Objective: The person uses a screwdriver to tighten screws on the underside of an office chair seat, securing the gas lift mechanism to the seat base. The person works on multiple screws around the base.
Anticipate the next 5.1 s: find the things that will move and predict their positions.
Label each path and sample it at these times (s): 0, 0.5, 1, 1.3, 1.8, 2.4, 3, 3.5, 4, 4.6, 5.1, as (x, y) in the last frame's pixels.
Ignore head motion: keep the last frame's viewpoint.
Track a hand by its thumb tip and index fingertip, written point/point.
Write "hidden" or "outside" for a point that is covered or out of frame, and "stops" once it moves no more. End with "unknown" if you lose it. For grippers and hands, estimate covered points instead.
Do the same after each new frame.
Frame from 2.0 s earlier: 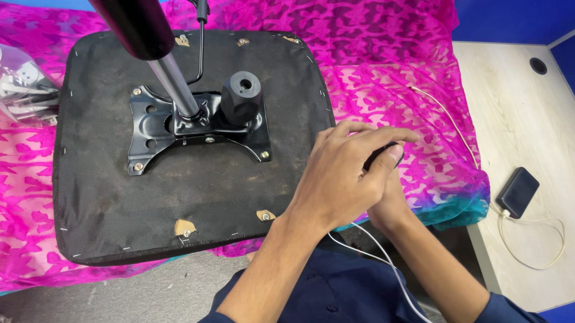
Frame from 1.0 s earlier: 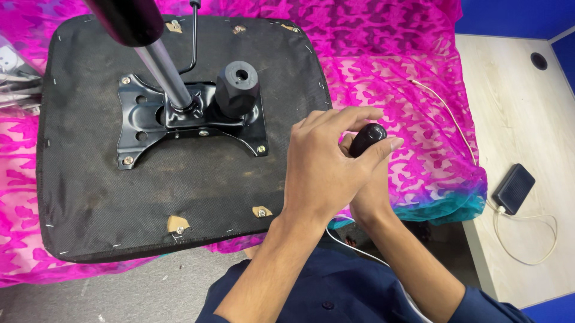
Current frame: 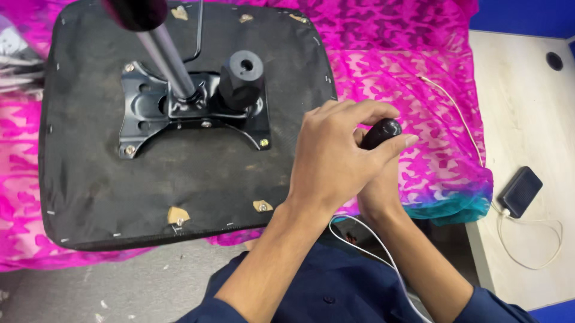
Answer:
black-handled screwdriver: (378, 135) (385, 140) (374, 140) (376, 143) (372, 154) (382, 155) (374, 156) (380, 161) (380, 166) (376, 155) (383, 156)
left hand: (409, 142)/(391, 114) (420, 148)/(408, 118) (414, 147)/(405, 123) (407, 156)/(408, 121) (410, 176)/(399, 138) (394, 167)/(411, 140) (411, 167)/(411, 142) (412, 173)/(414, 151) (420, 194)/(413, 155) (406, 177)/(406, 139) (403, 174)/(416, 138)
right hand: (358, 134)/(359, 132) (378, 134)/(360, 127) (353, 156)/(349, 134) (356, 164)/(348, 146) (348, 156)/(345, 152) (355, 167)/(348, 151) (351, 148)/(349, 134) (351, 161)/(347, 166) (350, 159)/(355, 164) (350, 162)/(350, 160) (356, 153)/(355, 153)

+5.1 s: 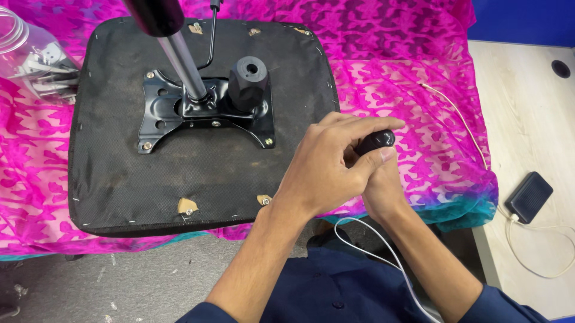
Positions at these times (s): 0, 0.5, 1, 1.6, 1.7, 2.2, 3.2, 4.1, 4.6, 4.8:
black-handled screwdriver: (373, 144) (355, 141) (364, 140) (348, 133) (350, 135) (364, 126) (312, 155) (313, 172) (286, 155) (286, 164)
left hand: (387, 155)/(398, 122) (390, 152)/(389, 122) (378, 147)/(392, 117) (359, 139)/(374, 111) (360, 138)/(377, 110) (264, 115)/(275, 109) (260, 202)/(259, 196) (269, 210)/(271, 192) (271, 197)/(270, 184) (276, 200)/(276, 166)
right hand: (350, 144)/(349, 144) (346, 162)/(336, 145) (346, 155)/(338, 138) (340, 160)/(331, 142) (335, 161)/(323, 148) (343, 126)/(340, 120) (285, 163)/(289, 154) (268, 179)/(294, 171) (273, 176)/(271, 141) (262, 189)/(282, 159)

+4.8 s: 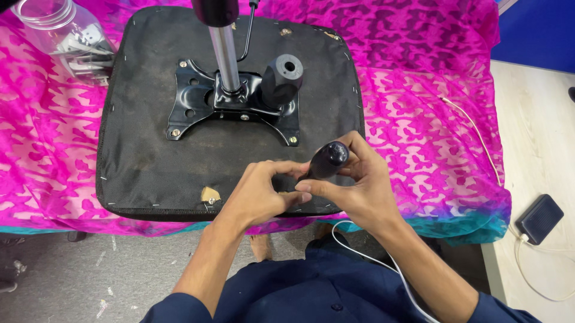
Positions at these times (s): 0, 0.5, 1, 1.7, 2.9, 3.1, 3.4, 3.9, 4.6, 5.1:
black-handled screwdriver: (323, 163) (335, 159) (334, 163) (336, 162) (326, 154) (328, 153) (340, 160) (328, 158) (331, 167) (324, 155)
left hand: (308, 198)/(310, 166) (309, 183)/(314, 163) (327, 194)/(322, 171) (330, 189)/(318, 167) (329, 181)/(318, 145) (332, 179)/(320, 139) (335, 187)/(318, 159) (342, 178)/(324, 131) (340, 189)/(331, 132) (331, 177)/(323, 136)
right hand: (302, 185)/(322, 158) (295, 183)/(318, 160) (308, 182)/(334, 156) (317, 176)/(343, 150) (330, 157)/(319, 128) (312, 160)/(321, 134) (309, 157)/(336, 136) (318, 157)/(321, 130) (329, 178)/(342, 149) (339, 154)/(330, 129)

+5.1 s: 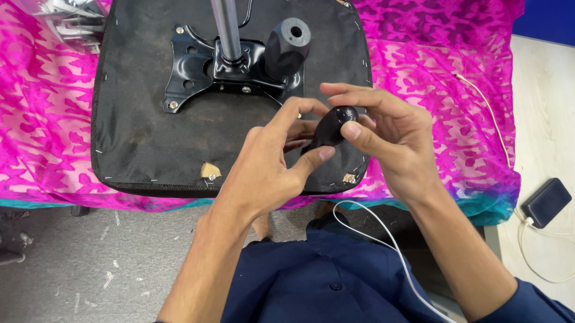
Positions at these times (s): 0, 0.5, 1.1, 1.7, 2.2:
black-handled screwdriver: (329, 130) (338, 129) (349, 135) (342, 128) (337, 134)
left hand: (335, 154)/(329, 109) (337, 157)/(336, 119) (343, 161)/(339, 120) (341, 158)/(338, 111) (345, 159)/(342, 114)
right hand: (345, 130)/(337, 102) (315, 137)/(323, 116) (327, 141)/(327, 128) (330, 136)/(317, 115) (312, 141)/(330, 121)

